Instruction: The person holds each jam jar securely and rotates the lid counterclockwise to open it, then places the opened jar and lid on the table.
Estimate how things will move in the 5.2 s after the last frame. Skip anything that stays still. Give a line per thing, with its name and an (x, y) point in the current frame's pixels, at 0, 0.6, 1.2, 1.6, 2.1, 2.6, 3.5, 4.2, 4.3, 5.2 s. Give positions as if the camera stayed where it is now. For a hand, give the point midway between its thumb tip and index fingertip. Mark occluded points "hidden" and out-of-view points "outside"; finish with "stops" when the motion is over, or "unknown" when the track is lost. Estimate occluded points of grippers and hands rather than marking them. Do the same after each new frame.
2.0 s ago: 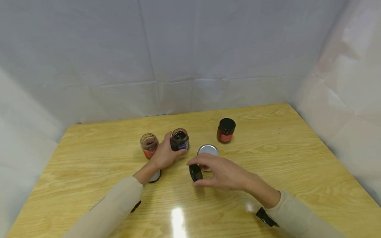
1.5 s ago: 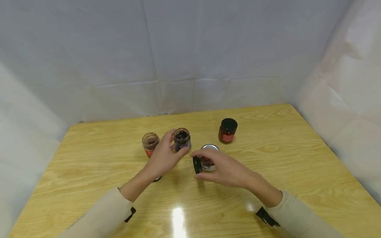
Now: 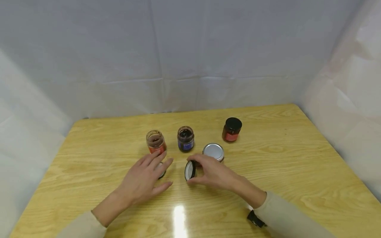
left hand: (168, 168) (166, 172) (165, 174) (164, 174) (164, 175) (165, 174) (172, 168) (187, 166) (188, 166) (196, 164)
right hand: (183, 168) (181, 170) (180, 171) (182, 172) (182, 173) (181, 170) (194, 157) (211, 151) (212, 151) (222, 153)

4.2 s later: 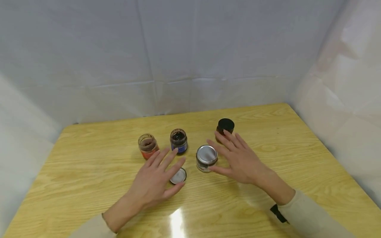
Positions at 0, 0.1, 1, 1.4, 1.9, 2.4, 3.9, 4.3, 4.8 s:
left hand: (180, 168) (181, 168) (190, 166) (192, 163) (194, 159) (198, 156) (202, 156) (200, 153) (202, 158)
right hand: (204, 152) (205, 152) (215, 154) (217, 155) (218, 156) unknown

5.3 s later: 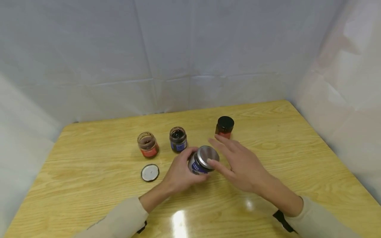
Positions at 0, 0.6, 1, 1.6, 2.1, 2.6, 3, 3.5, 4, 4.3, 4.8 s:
right hand: (204, 149) (196, 153) (195, 155) (196, 156) (198, 155) (199, 156) (200, 157) (202, 152) (198, 157) (199, 159) (200, 155)

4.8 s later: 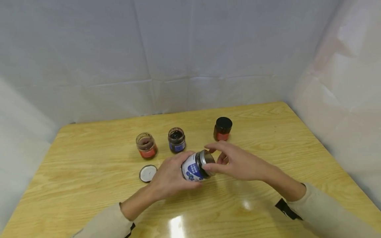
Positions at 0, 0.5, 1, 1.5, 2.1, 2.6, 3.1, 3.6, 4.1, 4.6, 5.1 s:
wide jam jar with white and blue label: (196, 167) (196, 167) (195, 167) (197, 169) (197, 171) (197, 170) (197, 174) (198, 172) (198, 174) stops
silver jar lid: (208, 163) (209, 163) (208, 163) (208, 167) (209, 168) (209, 166) (209, 172) (210, 167) (211, 170) stops
right hand: (199, 155) (198, 160) (198, 156) (197, 164) (201, 167) (198, 162) (199, 171) (200, 162) (201, 168) (200, 161) (201, 168)

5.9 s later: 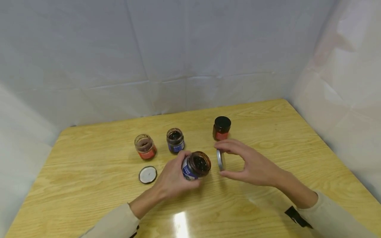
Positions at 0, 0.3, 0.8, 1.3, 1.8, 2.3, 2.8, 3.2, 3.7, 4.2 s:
wide jam jar with white and blue label: (196, 166) (197, 164) (199, 162) (199, 160) (200, 159) (202, 155) (201, 151) (203, 148) (203, 145) (202, 145)
silver jar lid: (220, 160) (223, 159) (224, 162) (223, 165) (224, 165) (223, 167) (223, 172) stops
left hand: (192, 166) (195, 164) (195, 161) (195, 160) (196, 160) (196, 156) (197, 151) (198, 147) (198, 145) (198, 144)
right hand: (211, 159) (215, 157) (216, 161) (214, 163) (215, 163) (214, 165) (214, 169) stops

